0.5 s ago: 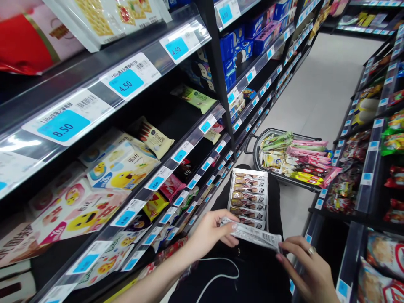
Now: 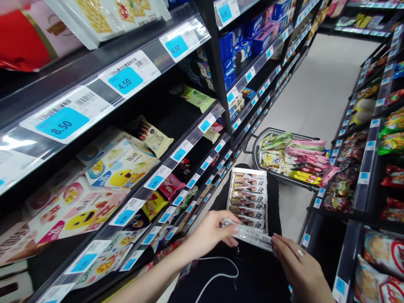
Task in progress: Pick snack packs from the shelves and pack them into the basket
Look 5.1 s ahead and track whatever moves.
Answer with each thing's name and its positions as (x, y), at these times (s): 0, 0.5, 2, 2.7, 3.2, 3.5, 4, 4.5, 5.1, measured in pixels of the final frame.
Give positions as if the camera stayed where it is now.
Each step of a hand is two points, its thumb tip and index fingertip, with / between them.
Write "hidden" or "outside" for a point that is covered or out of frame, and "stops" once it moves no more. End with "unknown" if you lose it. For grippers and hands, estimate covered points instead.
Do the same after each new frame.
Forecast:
white and brown snack stick pack: (249, 235) (259, 243) (275, 207) hidden hidden hidden hidden hidden hidden
white and brown snack stick pack: (251, 222) (251, 222) (251, 222) (251, 222) (251, 222) (250, 213) (250, 225) (248, 238) (247, 250)
left hand: (242, 228)/(239, 226) (238, 224)/(243, 226) (240, 207)/(238, 215) (246, 236)/(242, 226) (247, 227)/(247, 227) (237, 215)/(241, 213) (241, 225)/(245, 215) (239, 236)/(241, 228) (237, 260)/(242, 245)
right hand: (279, 252)/(270, 241) (287, 245)/(281, 237) (301, 211)/(300, 215) unknown

